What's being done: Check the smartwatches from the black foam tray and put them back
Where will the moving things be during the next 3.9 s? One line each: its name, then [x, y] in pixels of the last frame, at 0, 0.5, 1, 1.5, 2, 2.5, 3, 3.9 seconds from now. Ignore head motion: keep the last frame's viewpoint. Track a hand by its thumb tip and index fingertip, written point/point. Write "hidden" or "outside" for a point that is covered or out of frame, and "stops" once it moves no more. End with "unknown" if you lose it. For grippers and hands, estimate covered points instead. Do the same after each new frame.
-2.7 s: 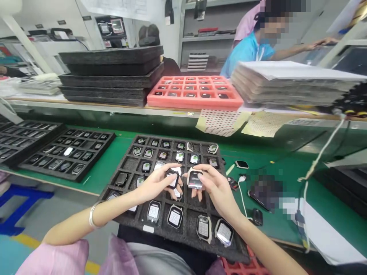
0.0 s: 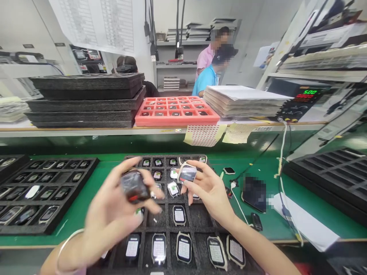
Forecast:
black smartwatch: [135, 186] [164, 182] [162, 182] stops
silver smartwatch: [188, 173] [186, 179] [184, 179] [186, 184] [183, 183] stops
left hand: [142, 213]/[140, 167] [174, 191]/[171, 165] [171, 186]/[169, 163] [169, 185]/[169, 166] [168, 187]/[166, 162] [171, 192]/[166, 163] [169, 188]/[166, 163] [171, 194]/[166, 165]
right hand: [186, 181]/[188, 161] [185, 177]/[184, 166] [183, 185]/[182, 165] [186, 179]/[183, 172] [183, 188]/[181, 168] [181, 193]/[180, 169] [184, 190]/[181, 170] [183, 191]/[181, 170]

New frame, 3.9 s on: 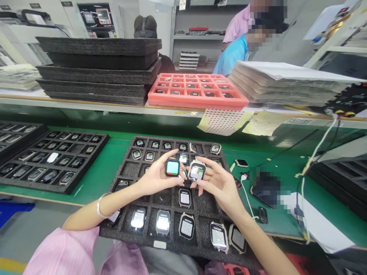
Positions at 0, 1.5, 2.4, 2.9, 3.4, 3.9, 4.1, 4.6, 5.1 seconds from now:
black smartwatch: [172, 167] [163, 195] stops
silver smartwatch: [197, 171] [207, 200] stops
black smartwatch: [122, 184] [118, 186] [123, 180] [135, 176] [137, 175] [137, 177] [140, 176] [138, 177] [136, 174]
left hand: [184, 180]/[180, 150] [117, 191]/[124, 184] [130, 183]/[131, 173] [141, 179]/[144, 168] [144, 180]/[144, 165] [142, 181]/[144, 166] [143, 180]/[144, 166] [143, 175]/[142, 165] [143, 174]/[141, 164]
right hand: [198, 179]/[197, 157] [225, 201]/[220, 191] [226, 204]/[218, 194] [233, 211]/[225, 198] [230, 209]/[223, 195] [232, 210]/[225, 196] [236, 212]/[228, 198] [242, 214]/[231, 202] [240, 215]/[231, 202]

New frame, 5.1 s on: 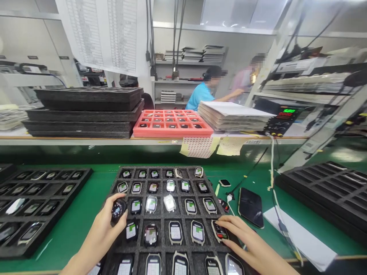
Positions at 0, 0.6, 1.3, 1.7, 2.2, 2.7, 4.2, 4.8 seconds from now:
black smartwatch: [118, 209] [148, 206] [153, 213] [157, 219] [156, 223] [158, 227] [157, 228] [157, 217]
left hand: [125, 208]/[124, 197] [156, 220]/[153, 191] [158, 227]/[156, 199] [163, 240]/[160, 203] [164, 244]/[160, 206] [165, 247]/[161, 208] [156, 230]/[158, 210] [159, 230]/[161, 204]
right hand: [224, 238]/[215, 225] [172, 203]/[166, 188] [159, 205]/[151, 195] [163, 215]/[152, 197] [163, 222]/[151, 202] [165, 226]/[153, 205] [165, 230]/[151, 208] [160, 216]/[151, 195]

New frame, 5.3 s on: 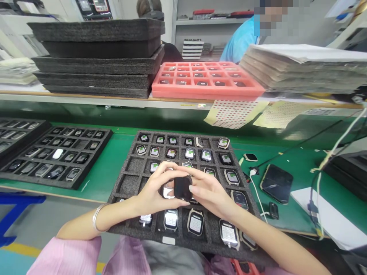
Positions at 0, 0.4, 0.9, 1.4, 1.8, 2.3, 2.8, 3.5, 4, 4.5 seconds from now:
black smartwatch: [182, 187] [185, 195] [186, 196] [186, 195] [187, 198] [186, 197] [185, 194] [184, 194] [181, 187] [182, 186]
left hand: [186, 204]/[188, 175] [188, 213]/[190, 180] [189, 216]/[191, 181] [189, 213]/[190, 181] [188, 213]/[190, 183] [188, 211]/[189, 182] [188, 212]/[189, 180] [188, 214]/[189, 181] [185, 199]/[185, 175] [183, 197]/[186, 176]
right hand: [189, 188]/[178, 166] [195, 199]/[181, 175] [196, 203]/[181, 177] [193, 202]/[181, 178] [195, 204]/[181, 180] [194, 202]/[181, 179] [192, 198]/[179, 176] [192, 199]/[178, 177] [189, 188]/[175, 166] [184, 184]/[176, 166]

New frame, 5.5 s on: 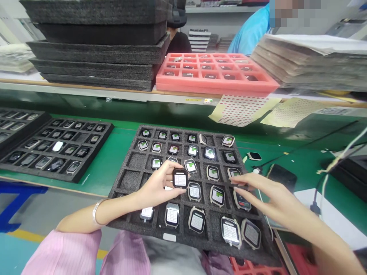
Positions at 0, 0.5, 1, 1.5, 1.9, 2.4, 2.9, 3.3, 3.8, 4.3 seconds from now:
black smartwatch: [180, 179] [174, 176] [172, 173] [157, 157] [168, 168] [176, 181] stops
silver smartwatch: [242, 199] [242, 201] [256, 200] [198, 169] [199, 175] [205, 181] [204, 182] [204, 182] [204, 190] [201, 191]
left hand: [185, 191]/[182, 169] [174, 181]/[180, 169] [169, 177]/[178, 164] [158, 158]/[161, 146] [168, 172]/[172, 159] [178, 182]/[181, 174] [180, 183]/[181, 174] [176, 189]/[180, 173] stops
right hand: [236, 191]/[228, 182] [242, 208]/[239, 197] [259, 212]/[243, 184] [198, 182]/[194, 157] [200, 182]/[195, 160] [205, 174]/[198, 168] [204, 177]/[197, 168] [208, 176]/[198, 167] [210, 203]/[201, 171] [202, 192]/[195, 175]

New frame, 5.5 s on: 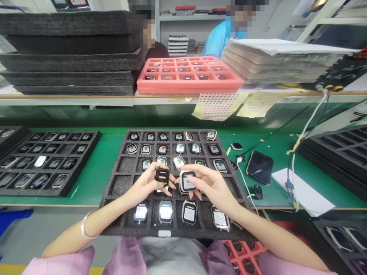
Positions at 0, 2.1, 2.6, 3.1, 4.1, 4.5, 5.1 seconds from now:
black smartwatch: [162, 176] hidden hidden hidden [166, 167] [164, 165] [162, 165]
silver smartwatch: [188, 181] hidden hidden [203, 165] [197, 170] [197, 174] [194, 177]

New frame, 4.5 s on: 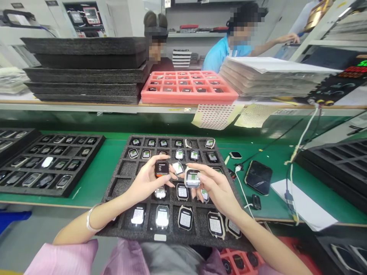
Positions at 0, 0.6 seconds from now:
right hand: [196, 174]/[187, 165] [191, 188]/[185, 166]

